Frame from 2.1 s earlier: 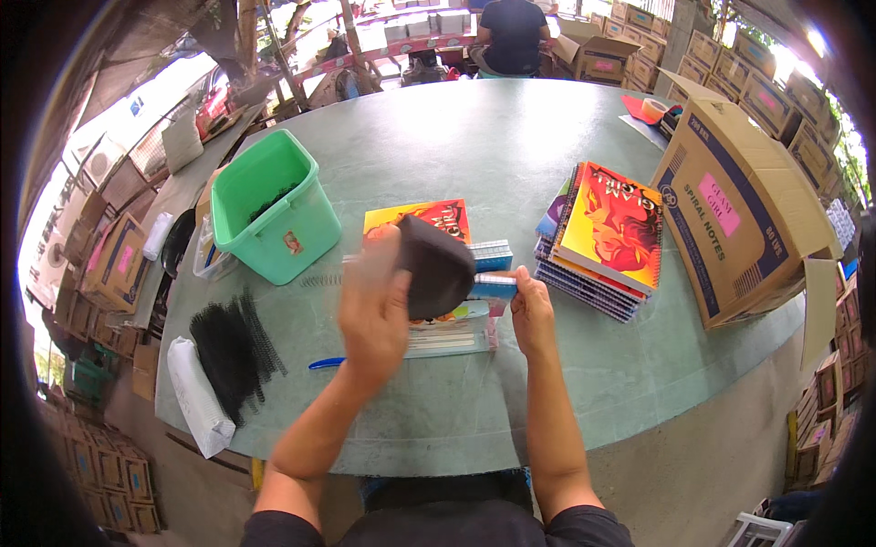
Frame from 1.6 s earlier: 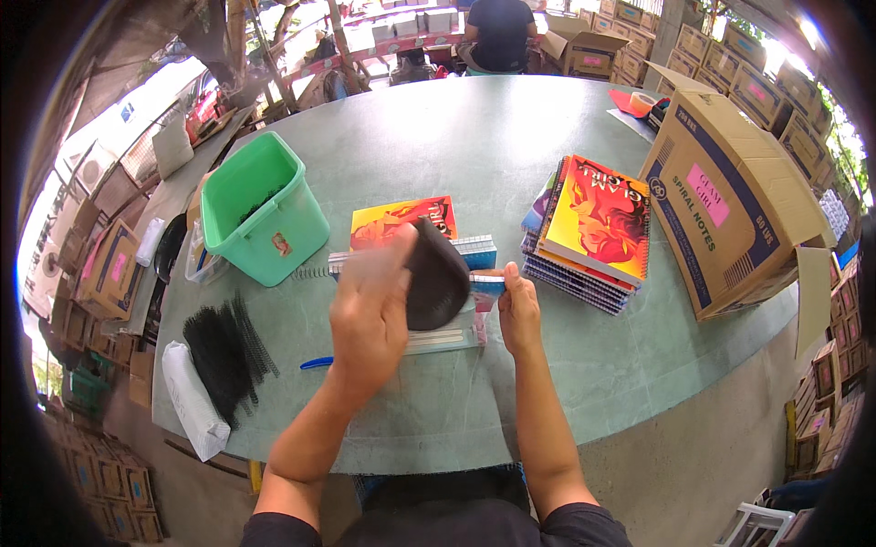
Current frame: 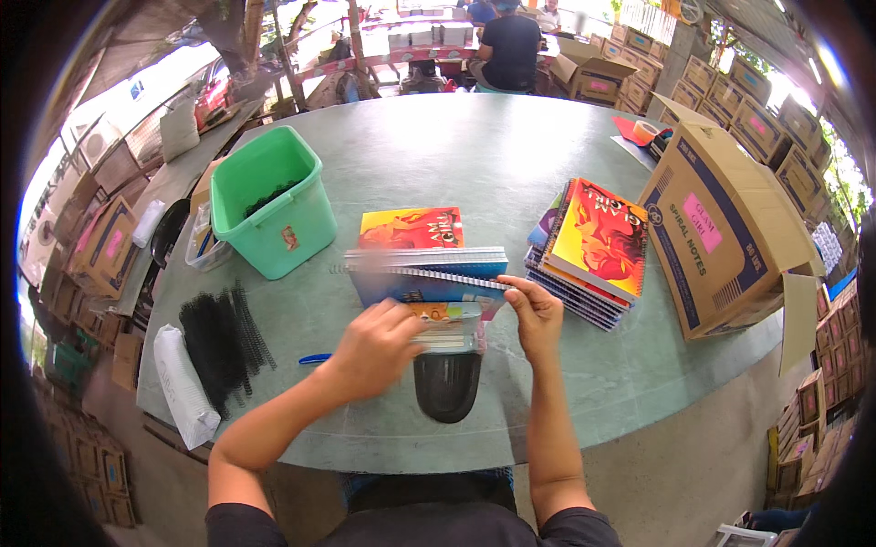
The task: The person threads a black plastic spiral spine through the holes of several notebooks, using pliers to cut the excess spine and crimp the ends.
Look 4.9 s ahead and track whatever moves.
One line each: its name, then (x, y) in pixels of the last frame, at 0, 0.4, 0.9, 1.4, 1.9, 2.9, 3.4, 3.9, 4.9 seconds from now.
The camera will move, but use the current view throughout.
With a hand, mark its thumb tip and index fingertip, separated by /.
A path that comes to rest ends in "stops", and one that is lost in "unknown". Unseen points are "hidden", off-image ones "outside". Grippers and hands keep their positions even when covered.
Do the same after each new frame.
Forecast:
blue-handled pliers: (320, 358) (336, 333) (323, 304) (308, 313) (288, 317) (333, 310) (316, 319) (263, 341) (263, 341)
orange and blue notebook: (431, 287) (440, 293) (433, 286) (438, 288) (396, 292) (619, 239) (595, 227) (577, 234) (577, 234)
orange and blue notebook: hidden hidden hidden hidden hidden (433, 287) (433, 287) (437, 282) (454, 285)
black spiral coil: (422, 275) (444, 282) (431, 274) (432, 275) (496, 253) (578, 226) (563, 225) (541, 225) (541, 225)
black spiral coil: hidden hidden hidden hidden hidden hidden hidden (254, 315) (272, 295)
left hand: (420, 358)/(426, 326) (351, 351)/(350, 338) (356, 312)/(360, 307) (352, 302)/(368, 316) (345, 329)/(338, 307) (353, 336)/(333, 313) (330, 339)/(310, 322) (269, 348)/(256, 344) (273, 271)/(286, 258)
right hand: (504, 292)/(502, 276) (384, 284)/(369, 263) (370, 278)/(343, 274) (371, 276)/(372, 259) (356, 226)/(347, 189) (587, 221)/(597, 204) (557, 213)/(568, 194) (491, 233)/(489, 236) (352, 288)/(381, 278)

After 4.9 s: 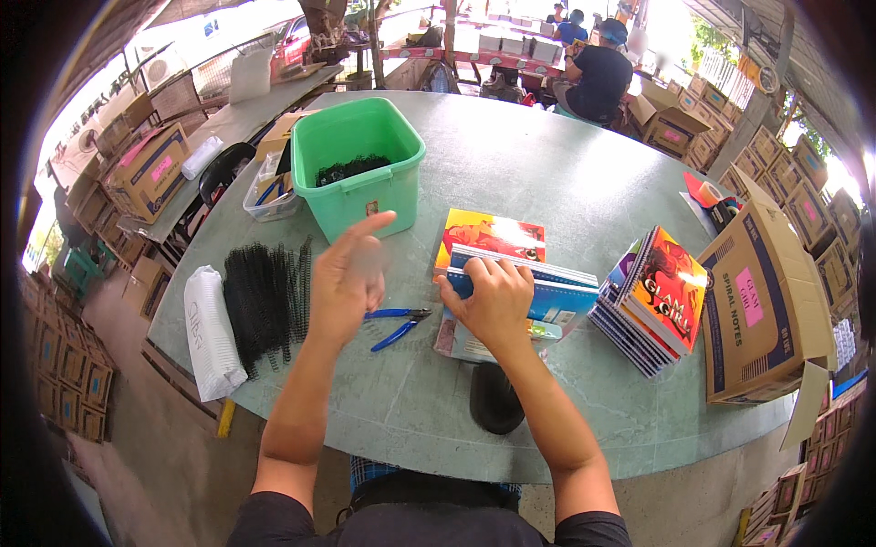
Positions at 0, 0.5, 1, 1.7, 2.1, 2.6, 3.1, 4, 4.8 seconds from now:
black rubber pad: (495, 399) (495, 399) (495, 399) (495, 399) (495, 399) (503, 405) (476, 353) (403, 303) (415, 308)
orange and blue notebook: (527, 301) (526, 299) (526, 305) (522, 307) (524, 301) (515, 303) (486, 298) (490, 298) (496, 299)
black spiral coil: (367, 271) (395, 349) (402, 308) (369, 340) (408, 274) (397, 288) (404, 274) (356, 285) (391, 265)
left hand: (378, 247)/(390, 236) (436, 299)/(432, 284) (439, 284)/(434, 277) (424, 294)/(421, 304) (424, 285)/(418, 276) (498, 386)/(487, 368) (452, 349)/(452, 322) (392, 304)/(376, 275) (410, 325)/(429, 303)
right hand: (441, 282)/(473, 279) (462, 280)/(463, 263) (453, 292)/(457, 278) (460, 296)/(451, 281) (450, 286)/(451, 272) (467, 288)/(470, 273) (479, 287)/(489, 286) (474, 293)/(476, 281) (479, 296)/(471, 281)

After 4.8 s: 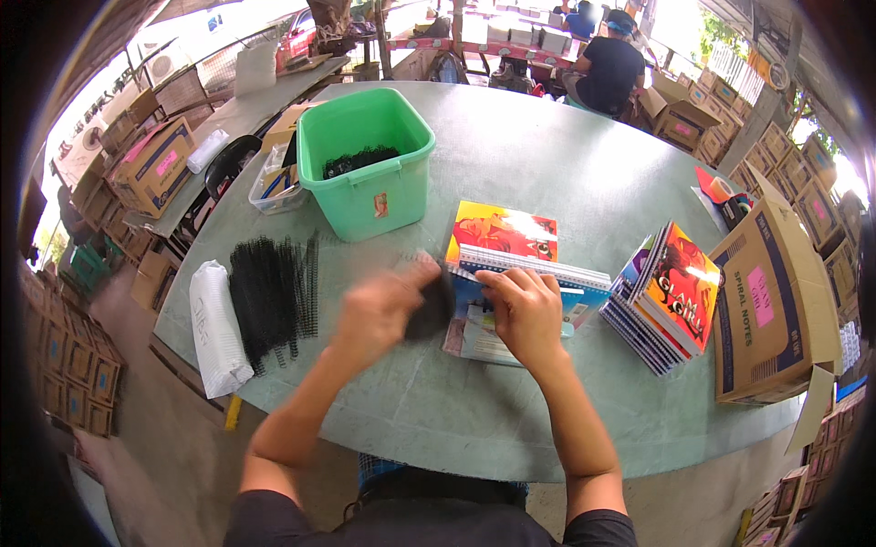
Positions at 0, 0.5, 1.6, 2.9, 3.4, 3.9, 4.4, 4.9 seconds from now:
black rubber pad: (427, 304) (447, 277) (509, 319) (495, 390) stops
blue-handled pliers: (407, 321) (407, 321) (407, 321) (407, 321) (408, 320) (407, 298) (405, 297) (407, 316)
black spiral coil: (402, 260) (401, 272) (503, 259) (493, 283) (516, 271) (522, 270) (524, 272) (544, 282)
left hand: (422, 321)/(441, 299) (440, 293)/(447, 257) (492, 296)/(505, 267) (563, 334)/(566, 319) (401, 338)/(403, 316) (419, 305)/(425, 299) (420, 299)/(420, 301) (434, 307)/(433, 298)
right hand: (492, 292)/(485, 277) (553, 303)/(555, 289) (558, 298)/(547, 291) (559, 316)/(561, 295) (437, 268)/(433, 251) (446, 265)/(422, 251) (446, 267)/(441, 251) (432, 236)/(428, 209)

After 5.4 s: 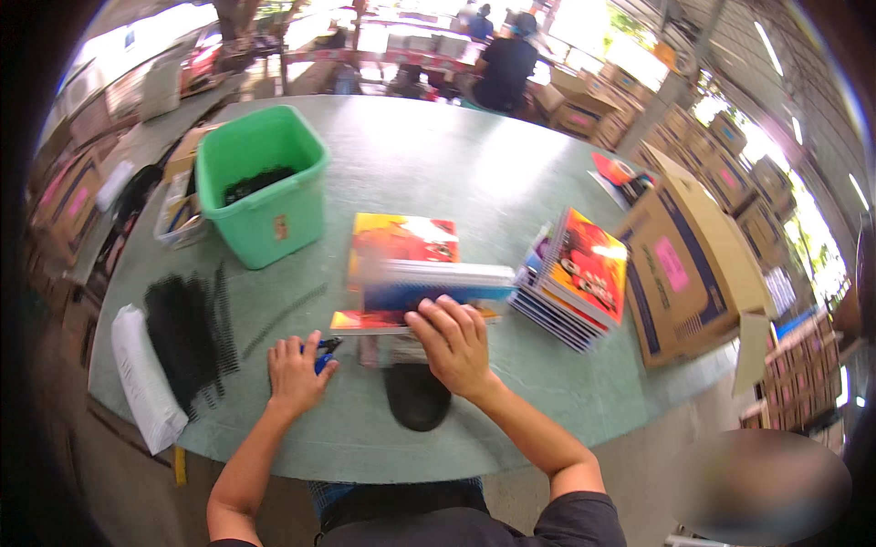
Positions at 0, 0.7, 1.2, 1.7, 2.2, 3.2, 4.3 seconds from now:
blue-handled pliers: (324, 354) (358, 347) (366, 346) (344, 354) stops
orange and blue notebook: (411, 321) (602, 267) stops
black spiral coil: (521, 266) (575, 250) (564, 251) (569, 243) (568, 256) stops
black spiral coil: (281, 320) (281, 320) (281, 320) (281, 320) (290, 266) (342, 302) (331, 298)
left hand: (335, 365)/(317, 335) (341, 363)/(322, 335) (338, 363)/(322, 337) (322, 338)/(312, 316) (303, 276)/(298, 264) (353, 300)/(346, 300) (349, 306)/(338, 294)
right hand: (441, 329)/(425, 303) (626, 290)/(624, 268) (621, 293)/(613, 272) (545, 278)/(549, 260) (384, 285)/(381, 270) (358, 303)/(368, 291) (372, 294)/(373, 279)

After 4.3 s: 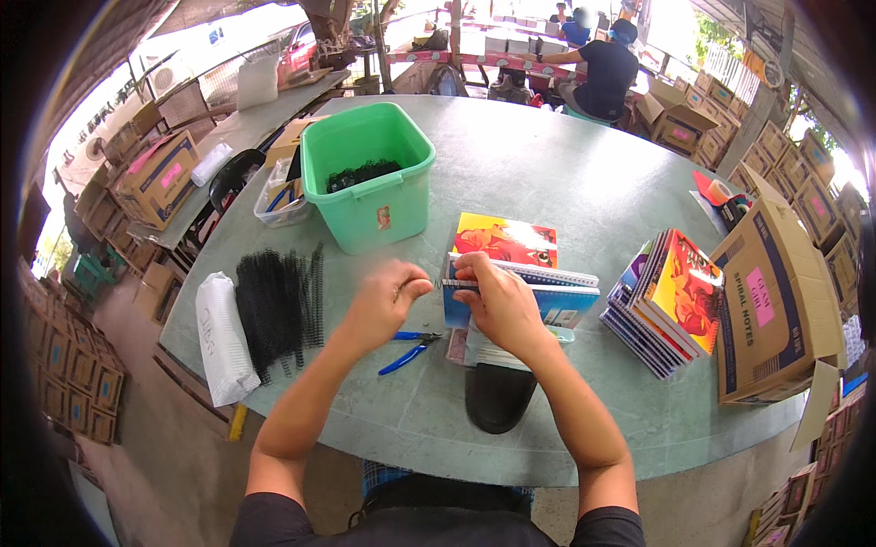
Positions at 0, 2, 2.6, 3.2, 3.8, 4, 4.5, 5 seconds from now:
black rubber pad: (498, 398) (466, 296) (517, 300) (478, 392) stops
orange and blue notebook: (527, 304) (509, 308) (521, 307) (498, 304) stops
black spiral coil: (418, 284) hidden (578, 264) (515, 284) (492, 280) (492, 287) (486, 282) (498, 288)
left hand: (437, 298)/(427, 285) (451, 303)/(469, 268) (479, 293)/(493, 258) (492, 317)/(491, 297) (499, 302)/(496, 286) (501, 306)/(499, 289) (502, 303)/(498, 291) (509, 309)/(505, 288)
right hand: (461, 289)/(464, 274) (539, 306)/(541, 298) (543, 304)/(545, 296) (521, 307)/(520, 294) (524, 305)/(530, 289) (526, 306)/(531, 297) (531, 305)/(536, 294) (532, 309)/(535, 291)

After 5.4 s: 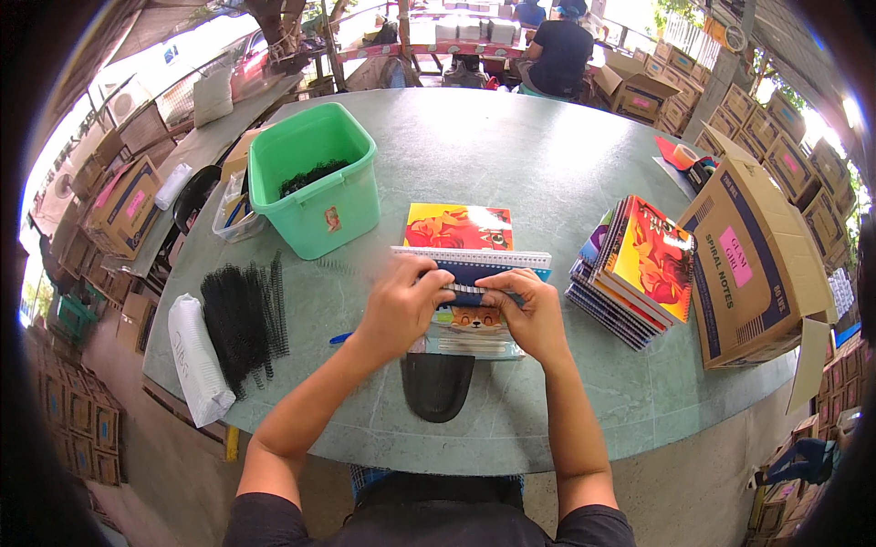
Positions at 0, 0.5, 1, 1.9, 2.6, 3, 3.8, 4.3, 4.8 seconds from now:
black rubber pad: (437, 387) (441, 326) (467, 405) stops
orange and blue notebook: (461, 297) (474, 292) (442, 297) (455, 303) (467, 303) (468, 299) (467, 298) (461, 303) (446, 297)
black spiral coil: (394, 278) (403, 276) (407, 282) (411, 286) (430, 287) (435, 286) (445, 282) stops
left hand: (446, 301)/(442, 285) (440, 333)/(436, 296) (470, 380)/(482, 357) (477, 301)/(477, 283) (481, 305)/(480, 286) (492, 298)/(491, 285) (503, 294)/(499, 282) (516, 304)/(509, 287) (529, 316)/(535, 303)
right hand: (486, 300)/(485, 281) (503, 288)/(501, 281) (498, 288)/(499, 277) (496, 300)/(498, 286) (503, 302)/(506, 283) (508, 294)/(508, 280) (509, 301)/(511, 284) (522, 301)/(526, 288) (524, 310)/(529, 301)

